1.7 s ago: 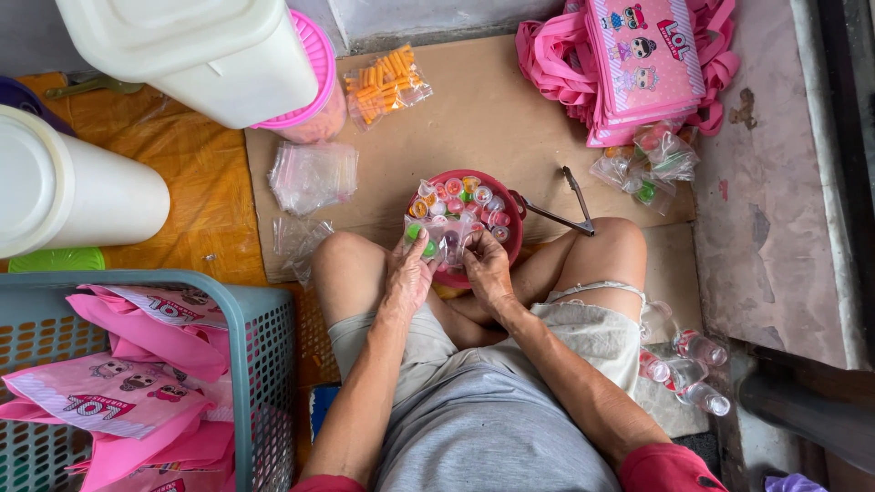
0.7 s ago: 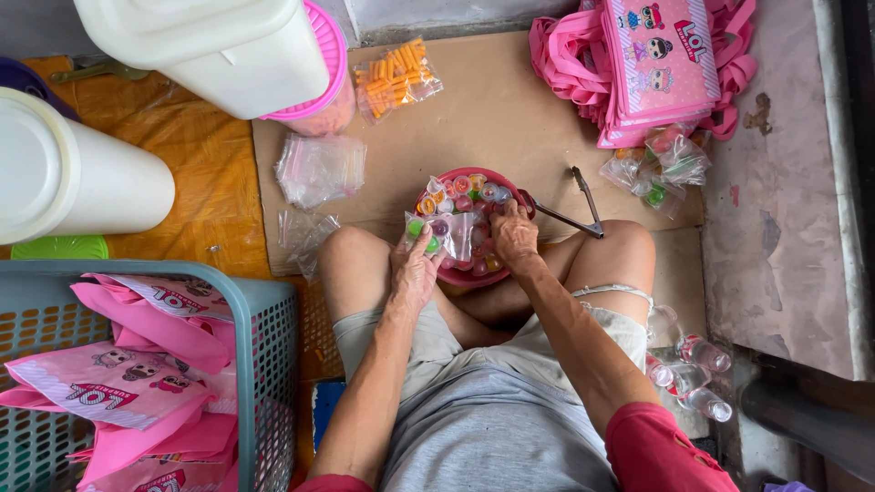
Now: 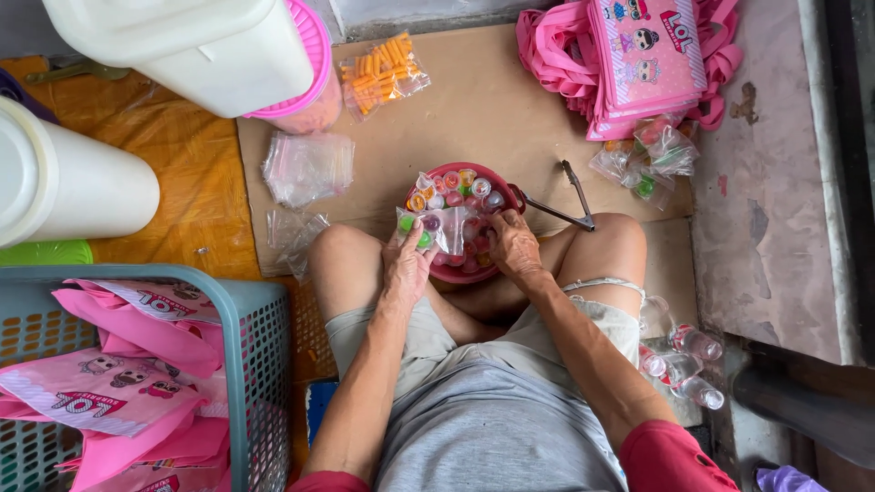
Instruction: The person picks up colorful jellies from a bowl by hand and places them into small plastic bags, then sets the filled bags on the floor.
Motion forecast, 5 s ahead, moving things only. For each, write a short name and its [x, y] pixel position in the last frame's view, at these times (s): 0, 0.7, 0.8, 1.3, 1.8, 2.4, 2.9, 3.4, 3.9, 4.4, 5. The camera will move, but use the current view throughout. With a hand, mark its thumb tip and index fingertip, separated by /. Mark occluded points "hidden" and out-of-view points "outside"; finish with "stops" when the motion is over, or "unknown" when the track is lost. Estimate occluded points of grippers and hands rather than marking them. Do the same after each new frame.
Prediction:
clear plastic bag with green and purple jellies: [432, 230] [433, 229] [432, 229] [437, 230] [433, 230] [436, 231] [462, 245] [457, 255] stops
purple jelly cup: hidden hidden hidden [473, 219] [447, 238] [442, 239] [460, 239] [463, 260] stops
left hand: [420, 219]/[415, 215] [419, 219]/[416, 215] [418, 219]/[414, 215] [420, 218]/[420, 216] [421, 217]/[417, 213] [427, 219]/[420, 214] [447, 236]/[449, 230] [450, 235]/[451, 237] stops
right hand: [486, 231]/[488, 223] [490, 245]/[493, 233] [494, 241]/[497, 231] [478, 228]/[489, 214] [452, 245]/[457, 235] [464, 250]/[455, 254] [481, 225]/[494, 213] [481, 235]/[492, 222] stops

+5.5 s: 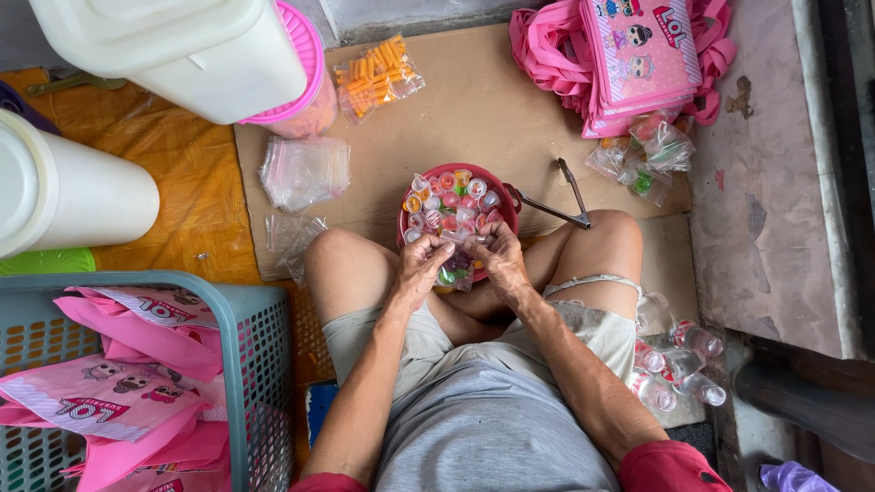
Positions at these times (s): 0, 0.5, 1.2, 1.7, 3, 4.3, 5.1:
clear plastic bag with green and purple jellies: [457, 262] [457, 267] [458, 263] [464, 258] [594, 170] [681, 119] [681, 119]
left hand: [452, 245]/[452, 246] [463, 249]/[459, 252] [457, 250]/[455, 247] [450, 255]/[450, 251] [431, 235]/[437, 236] [334, 196]/[325, 185] [347, 188]/[327, 174]
right hand: [465, 244]/[478, 233] [462, 247]/[477, 236] [463, 251]/[477, 234] [472, 244]/[489, 229] [606, 179]/[599, 180] [647, 248]/[650, 250] [644, 248]/[649, 249]

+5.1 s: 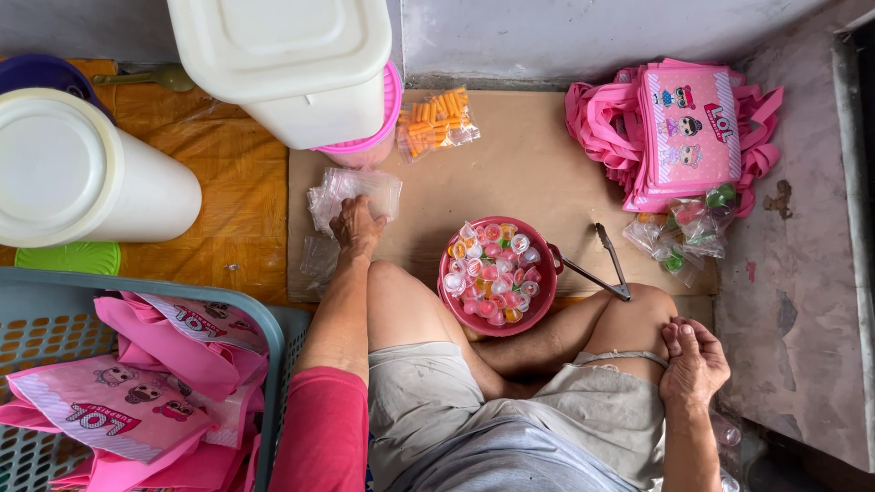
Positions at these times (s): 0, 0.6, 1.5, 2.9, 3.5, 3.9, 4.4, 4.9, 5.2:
clear plastic bag with red and white jellies: hidden [354, 198] [354, 199] [493, 301] [487, 306] [469, 303] [462, 301] stops
left hand: [387, 218]/[369, 202] [371, 211]/[346, 207] [347, 166]/[345, 198] [516, 323]/[499, 303] [538, 331]/[519, 315] [482, 287]/[487, 283] [464, 284]/[468, 274] [480, 286]/[469, 278] [483, 275]/[469, 273]
right hand: [684, 324]/[687, 326] [681, 323]/[686, 325] [687, 323]/[690, 324] [515, 314]/[522, 305] [508, 314]/[512, 308] [482, 319]/[497, 320] [499, 298]/[498, 292] [499, 281]/[495, 266] [509, 313]/[515, 298]

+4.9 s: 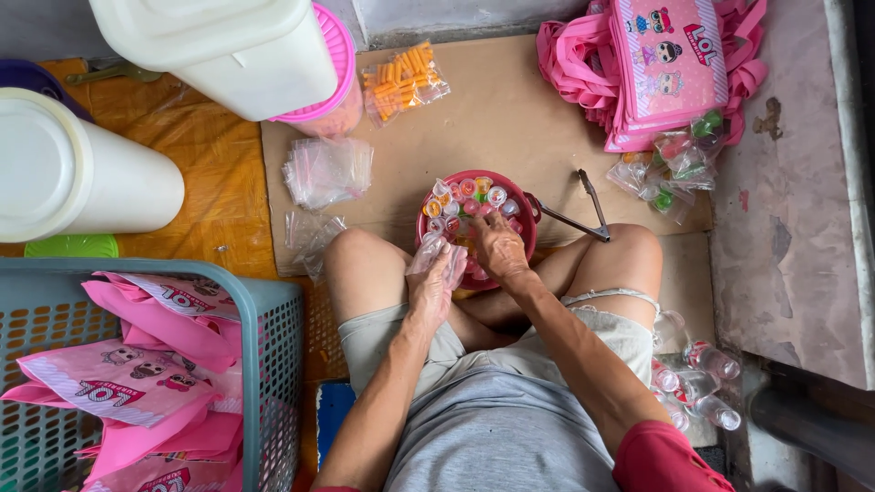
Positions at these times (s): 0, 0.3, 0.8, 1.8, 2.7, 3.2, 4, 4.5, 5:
clear plastic bag with red and white jellies: [437, 260] [438, 259] [442, 257] [436, 249] [441, 249] [440, 240] [459, 252] stops
red jelly cup: hidden [484, 262] [454, 245] [443, 239] [451, 245] [453, 241] [449, 243] [447, 239] [443, 238]
left hand: [452, 244]/[443, 239] [454, 233]/[442, 233] [474, 248]/[448, 234] [451, 240]/[428, 225] [465, 244]/[444, 228] [475, 255]/[457, 236] [479, 253]/[459, 225] [462, 249]/[449, 235] [457, 250]/[448, 239]
right hand: [476, 240]/[471, 225] [482, 269]/[488, 253] [473, 262]/[472, 246] [483, 241]/[474, 233] [480, 257]/[479, 241] [472, 262]/[468, 246] [477, 272]/[463, 264] [476, 268]/[459, 260] [470, 264]/[455, 267]

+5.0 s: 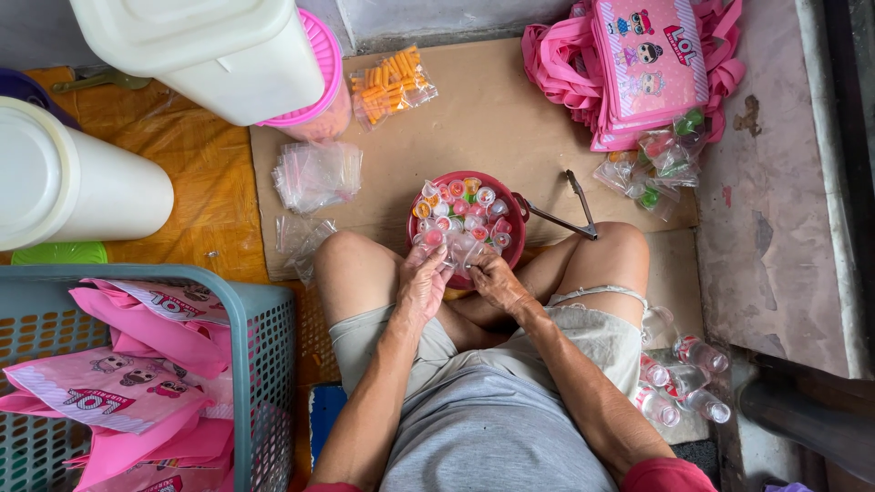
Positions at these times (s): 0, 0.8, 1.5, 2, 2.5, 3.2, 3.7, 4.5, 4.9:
clear plastic bag with red and white jellies: [448, 249] [429, 246] [443, 248] stops
red jelly cup: [433, 238] [414, 241] [423, 242] [420, 247] [424, 241] stops
white jelly cup: [429, 190] [436, 188] [469, 254] [484, 249] [465, 259] [440, 247] stops
white jelly cup: hidden hidden hidden hidden hidden hidden [502, 225] [484, 251] [464, 258]
left hand: [448, 250]/[438, 239] [432, 239]/[421, 240] [436, 239]/[429, 241] [450, 244]/[430, 242] [463, 248]/[438, 237] [455, 247]/[429, 238] [456, 242]/[431, 237] [459, 242]/[434, 239] [451, 240]/[433, 234]
right hand: [460, 263]/[446, 266] [450, 205]/[434, 195] [468, 262]/[470, 242] [485, 257]/[488, 235] [469, 264]/[470, 248] [495, 217]/[493, 220] [501, 232]/[498, 217] [479, 258]/[488, 246] [466, 266]/[469, 255]

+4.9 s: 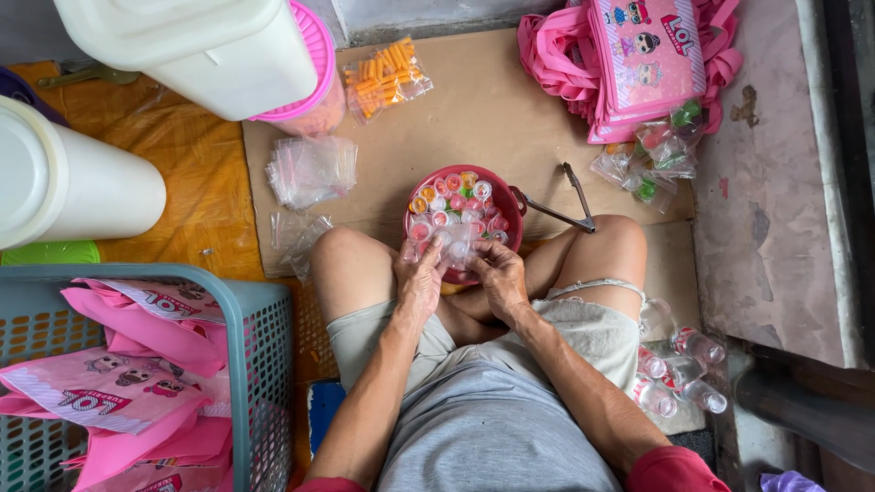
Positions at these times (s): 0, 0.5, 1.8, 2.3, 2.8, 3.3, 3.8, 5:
clear plastic bag with red and white jellies: [439, 243] [446, 246] [467, 263] [470, 261] [470, 264] [472, 265] stops
red jelly cup: [421, 232] [425, 233] [454, 281] [458, 281] [459, 282] [461, 285] [461, 286] [469, 283]
white jelly cup: [459, 250] [456, 252] [471, 266] [473, 267] [473, 268] [475, 271] [475, 272] [485, 272]
left hand: [446, 232]/[429, 226] [445, 239]/[435, 229] [459, 242]/[460, 250] [473, 242]/[476, 252] [474, 243]/[479, 251] [474, 247]/[478, 254] [477, 247]/[478, 257] [462, 248]/[464, 254]
right hand: [462, 258]/[464, 247] [467, 266]/[451, 263] [493, 244]/[499, 234] [491, 245]/[500, 236] [489, 247]/[499, 238] [480, 249]/[492, 239] [484, 251]/[499, 242] [503, 248]/[508, 243]

